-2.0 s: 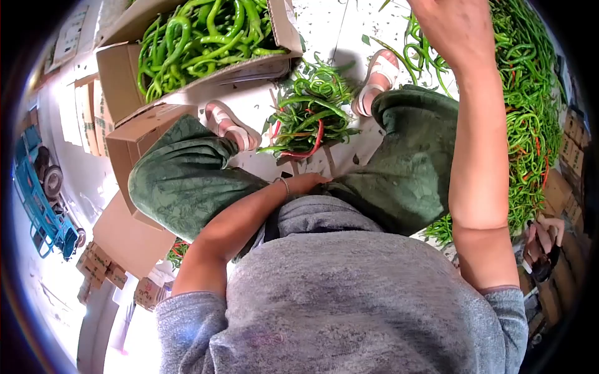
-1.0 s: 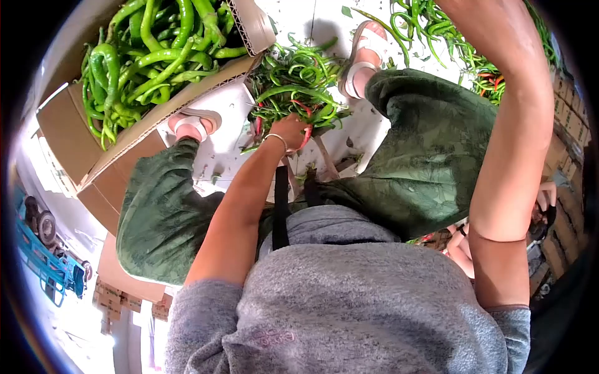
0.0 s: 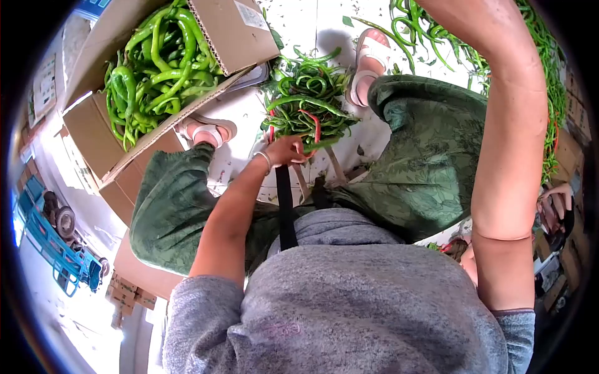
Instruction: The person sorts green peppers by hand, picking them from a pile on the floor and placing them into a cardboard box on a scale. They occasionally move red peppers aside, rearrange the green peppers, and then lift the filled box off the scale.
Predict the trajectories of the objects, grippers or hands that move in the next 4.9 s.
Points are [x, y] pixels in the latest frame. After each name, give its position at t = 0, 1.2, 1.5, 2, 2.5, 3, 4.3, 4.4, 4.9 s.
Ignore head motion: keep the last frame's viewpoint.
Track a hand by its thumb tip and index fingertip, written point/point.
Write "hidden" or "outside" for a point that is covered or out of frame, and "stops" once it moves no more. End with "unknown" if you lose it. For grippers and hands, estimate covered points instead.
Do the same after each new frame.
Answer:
small heap of pepper scraps and leaves: [304, 101] [304, 101] [304, 101] [313, 102] [309, 134] [169, 208] stops
left hand: [301, 156]/[303, 150] [310, 158]/[316, 146] [317, 169]/[320, 155] [318, 78]/[319, 58] [298, 151]/[293, 133] [306, 77]/[278, 60] [281, 231]/[284, 203] [281, 224]/[282, 199] [263, 212]/[265, 193]
right hand: outside outside outside outside outside [366, 0]/outside unknown

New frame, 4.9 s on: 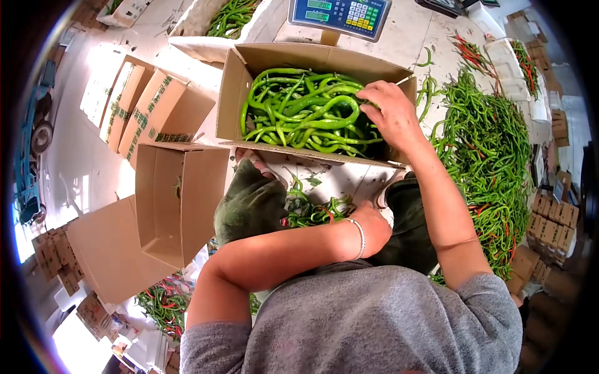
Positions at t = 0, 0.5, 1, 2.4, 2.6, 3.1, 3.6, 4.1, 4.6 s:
left hand: [373, 242]/[373, 232] [372, 241]/[376, 227] [388, 235]/[386, 220] [368, 237]/[372, 224] [369, 235]/[372, 223] [393, 150]/[390, 142] [352, 156]/[353, 141] [337, 121]/[319, 114] [362, 150]/[379, 119]
right hand: [367, 108]/[364, 96] [379, 94]/[379, 80] [399, 91]/[402, 83] [478, 123]/[477, 125] [508, 135]/[517, 132] [433, 100]/[434, 89] [374, 146]/[374, 142] [418, 106]/[419, 94] [401, 135]/[414, 91]

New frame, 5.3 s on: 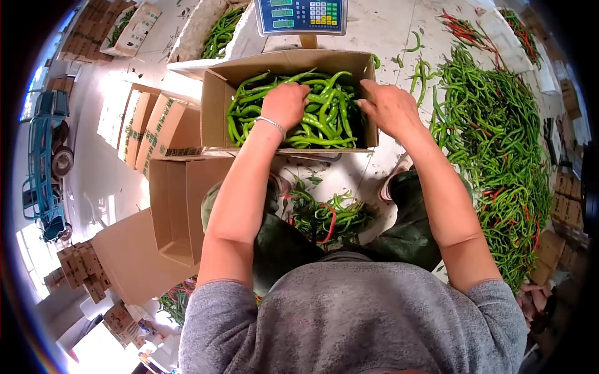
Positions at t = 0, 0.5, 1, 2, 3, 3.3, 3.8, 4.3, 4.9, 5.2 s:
cardboard box of green peppers: [290, 104] [290, 104] [290, 104] [290, 104] [290, 104] [290, 104] [290, 104] [293, 127] [291, 116] [297, 109]
left hand: [309, 100]/[310, 92] [306, 100]/[313, 83] [297, 136]/[299, 130] [298, 121]/[298, 118] [267, 105]/[269, 88] [275, 100]/[275, 78] [295, 133]/[301, 106] [233, 138]/[211, 113] [219, 132]/[210, 144] [216, 122]/[203, 131]
right hand: [364, 102]/[369, 89] [366, 109]/[368, 94] [328, 115]/[334, 112] [298, 122]/[306, 117] [382, 88]/[386, 89] [367, 238]/[350, 226] [396, 181]/[402, 157] [370, 164]/[374, 151] [373, 134]/[381, 131] [384, 120]/[387, 118]

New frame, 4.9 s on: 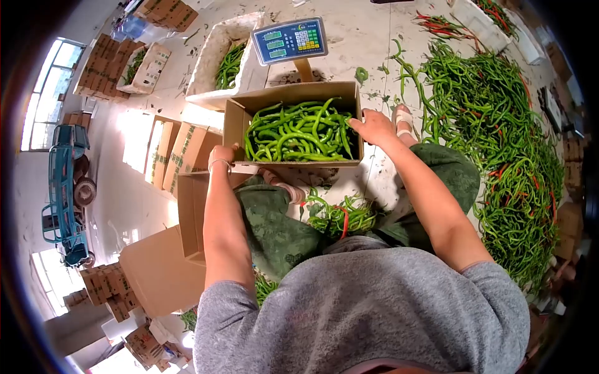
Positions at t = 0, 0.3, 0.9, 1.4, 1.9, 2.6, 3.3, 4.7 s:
cardboard box of green peppers: [294, 126] [298, 120] [299, 114] [295, 119] [301, 116] stops
left hand: [237, 144]/[230, 155] [234, 135]/[223, 144] [231, 128]/[221, 134] [288, 112]/[284, 105] [337, 130]/[332, 121] [333, 96]/[329, 96] [337, 152]/[339, 130] [278, 141]/[286, 115]
right hand: [355, 124]/[363, 122] [362, 111]/[366, 110] [362, 104]/[367, 104] [352, 122]/[365, 121] [404, 111]/[402, 108] [414, 98]/[411, 94] [401, 104]/[399, 98] [400, 109]/[398, 103]

